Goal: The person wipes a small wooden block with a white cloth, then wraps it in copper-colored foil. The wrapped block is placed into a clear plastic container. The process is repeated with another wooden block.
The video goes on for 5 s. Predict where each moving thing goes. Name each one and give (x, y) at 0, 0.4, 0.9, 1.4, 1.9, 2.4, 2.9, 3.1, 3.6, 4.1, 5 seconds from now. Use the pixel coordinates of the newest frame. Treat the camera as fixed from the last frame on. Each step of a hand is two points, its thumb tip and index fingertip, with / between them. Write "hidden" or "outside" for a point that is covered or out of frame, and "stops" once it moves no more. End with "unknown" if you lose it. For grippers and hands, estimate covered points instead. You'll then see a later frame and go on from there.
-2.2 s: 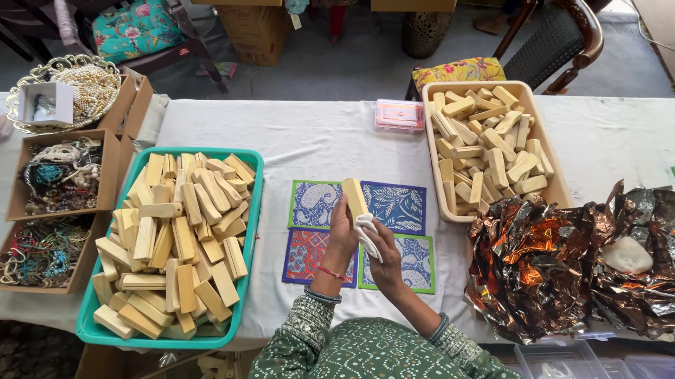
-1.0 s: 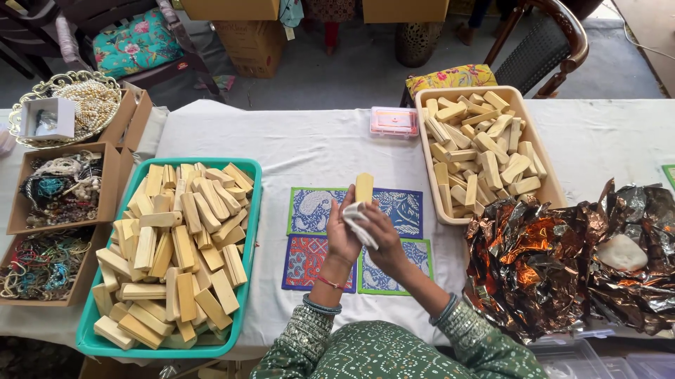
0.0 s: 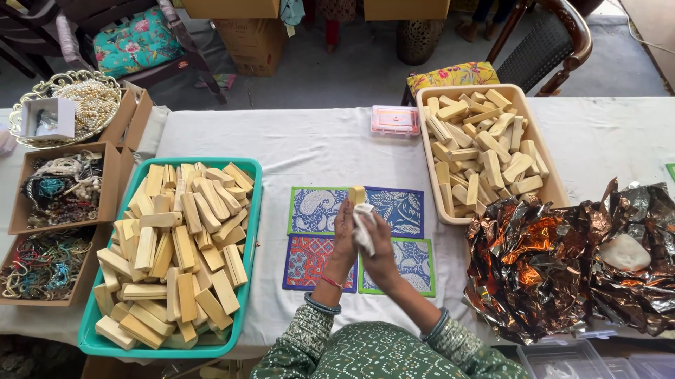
small wooden block: (358, 200) (367, 235) (365, 195) (371, 234) (353, 206) (364, 212) (371, 231) (374, 226) (357, 208) (354, 206) (350, 209)
white cloth: (364, 226) (370, 197) (365, 220) (375, 201) (370, 220) (385, 218) (375, 199) (385, 196) (379, 236) (372, 244) (370, 238)
left hand: (346, 204)/(361, 199) (369, 213)/(375, 217) (341, 201)/(366, 201) (365, 208)/(380, 232) (341, 202)/(362, 203) (351, 209)/(364, 204) (360, 210)/(376, 224) (376, 218)/(381, 224) (341, 201)/(363, 198) (347, 204)/(365, 204) (335, 205)/(357, 203)
right hand: (363, 234)/(366, 213) (362, 201)/(364, 190) (368, 236)/(365, 211) (367, 204)/(370, 192) (362, 226)/(366, 208) (377, 219)/(379, 213) (369, 206)/(370, 194) (382, 185)/(376, 186) (365, 240)/(366, 226) (360, 245)/(368, 228) (359, 235)/(361, 226)

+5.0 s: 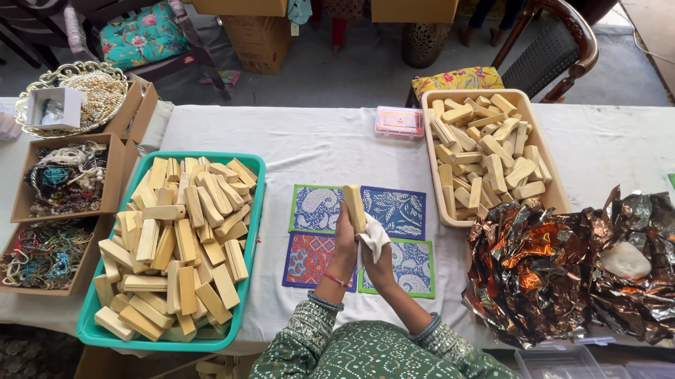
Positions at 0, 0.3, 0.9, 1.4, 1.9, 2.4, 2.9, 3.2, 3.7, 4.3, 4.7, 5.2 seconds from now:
small wooden block: (354, 207) (359, 205) (369, 222) (354, 208) (328, 227) (295, 242) (296, 250) stops
small wooden block: hidden hidden hidden hidden hidden hidden (136, 273) (157, 274) (332, 222) (364, 206) (361, 202) (373, 203)
white cloth: (373, 237) (372, 234) (390, 192) (375, 234) (384, 251) (447, 258) (416, 254) (417, 255) (342, 242) (390, 203) (365, 236) (361, 227)
left hand: (339, 203)/(361, 202) (352, 205)/(364, 204) (373, 213)/(378, 222) (344, 206)/(360, 206) (333, 227)/(327, 218) (287, 239)/(281, 230) (193, 271)/(168, 274) (170, 265)/(152, 268) (314, 216)/(334, 215) (356, 216)/(361, 212) (354, 209)/(364, 207) (352, 213)/(373, 213)
right hand: (363, 234)/(364, 224) (364, 236)/(372, 219) (378, 189)/(375, 189) (357, 236)/(369, 219) (380, 252)/(380, 246) (438, 256)/(446, 255) (407, 267)/(426, 241) (418, 265)/(420, 249) (350, 252)/(344, 241) (386, 207)/(386, 202) (364, 240)/(366, 220) (363, 233)/(362, 215)

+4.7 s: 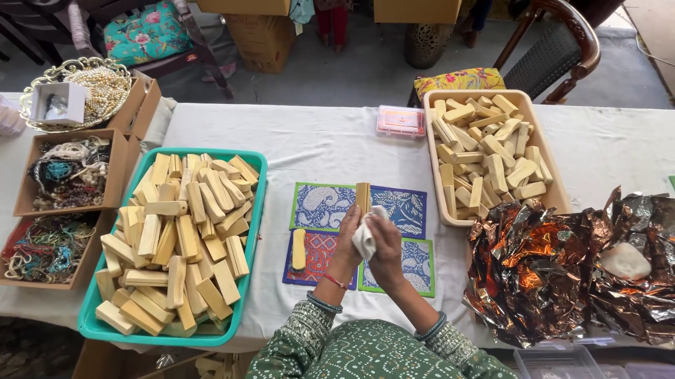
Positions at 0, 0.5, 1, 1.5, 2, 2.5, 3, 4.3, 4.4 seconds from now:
small wooden block: (363, 200) (375, 202) (381, 231) (386, 224) (372, 210) (384, 223) (373, 218) (376, 205) (369, 201)
white cloth: (367, 234) (363, 225) (393, 201) (392, 206) (377, 231) (391, 202) (384, 234) (382, 199) (373, 212)
left hand: (356, 208)/(366, 205) (354, 211)/(374, 211) (389, 225)/(389, 235) (386, 219)/(386, 228) (364, 212)/(374, 213) (374, 217)/(383, 219) (377, 213)/(376, 200) (370, 214)/(378, 202) (359, 207)/(368, 195)
right hand: (366, 238)/(368, 219) (365, 232)/(364, 213) (386, 203)/(385, 203) (400, 209)/(400, 213) (374, 255)/(372, 242) (394, 199)/(390, 198) (377, 236)/(377, 235) (378, 213)/(373, 197) (368, 226)/(363, 208)

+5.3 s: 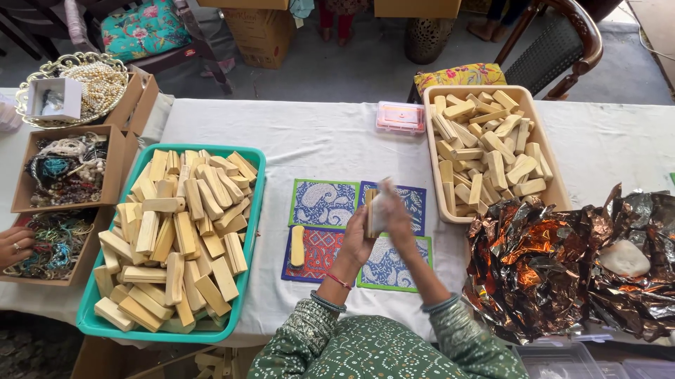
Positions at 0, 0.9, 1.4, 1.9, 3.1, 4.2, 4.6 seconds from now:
small wooden block: (370, 211) (383, 224) (374, 206) (389, 214) (370, 215) (338, 240) (337, 245)
white cloth: (381, 207) (391, 199) (379, 215) (405, 187) (376, 209) (404, 242) (417, 248)
left hand: (365, 207)/(376, 204) (379, 214)/(388, 214) (366, 210)/(378, 208) (382, 219)/(390, 211) (356, 212)/(380, 217) (349, 241)/(348, 244) (337, 254)/(330, 246)
right hand: (385, 201)/(385, 182) (383, 190)/(388, 191) (370, 226)/(375, 204) (404, 179)/(399, 183) (368, 222)/(366, 205) (407, 241)/(419, 223) (422, 259)/(420, 251)

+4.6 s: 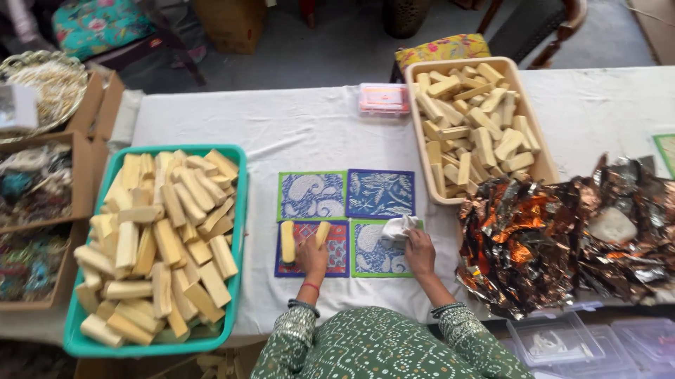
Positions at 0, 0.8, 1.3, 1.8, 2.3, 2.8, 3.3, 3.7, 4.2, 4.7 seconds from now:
small wooden block: (321, 235) (309, 237) stops
white cloth: (401, 228) (422, 232) stops
copper and silver foil sheet: hidden hidden (530, 239) (550, 228) (412, 186) (356, 224) (347, 228) stops
left hand: (322, 243)/(314, 236) (314, 245)/(298, 241) (316, 247)/(307, 238) (321, 244)/(316, 238) (388, 230)/(381, 206) (354, 232)/(353, 225) (345, 237)/(343, 230) stops
right hand: (407, 239)/(404, 231) (491, 248)/(495, 244) (534, 235)/(539, 230) (574, 219)/(577, 217) (459, 222)/(458, 209) (462, 225)/(473, 197) (542, 234)/(545, 220) (542, 239)/(541, 235) (506, 235)/(509, 234) (531, 224)/(534, 220)

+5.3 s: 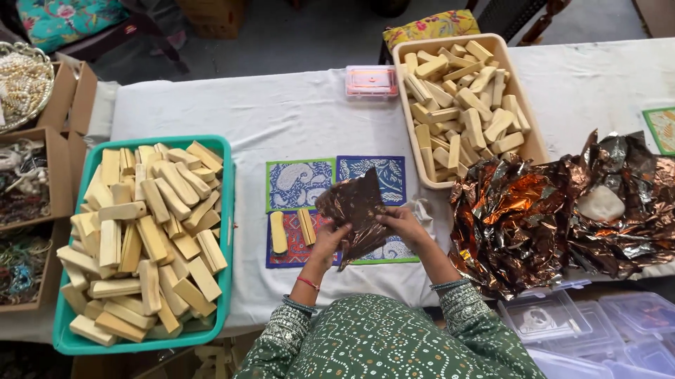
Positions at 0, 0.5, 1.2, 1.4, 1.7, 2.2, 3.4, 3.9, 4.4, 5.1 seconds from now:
small wooden block: (307, 226) (307, 226) (307, 226) (307, 226) (307, 226) (307, 226) (300, 222) (316, 202) (342, 190) (345, 192)
copper and silver foil sheet: (355, 214) (379, 194) (358, 229) (357, 231) (361, 220) (359, 220) (350, 207) (354, 214) (350, 223) (355, 221)
left hand: (352, 229)/(350, 227) (322, 214)/(317, 209) (342, 215)/(348, 215) (342, 212)/(338, 208) (329, 210)/(313, 193) (360, 228)/(354, 204) (366, 239)/(352, 208) (366, 240)/(352, 210) stops
right hand: (378, 217)/(372, 214) (406, 198)/(409, 203) (385, 214)/(390, 203) (375, 220)/(374, 216) (376, 207)/(380, 211) (384, 200)/(386, 192) (300, 231)/(308, 214) (318, 204)/(322, 198) (344, 201)/(349, 184) (352, 196)/(351, 184)

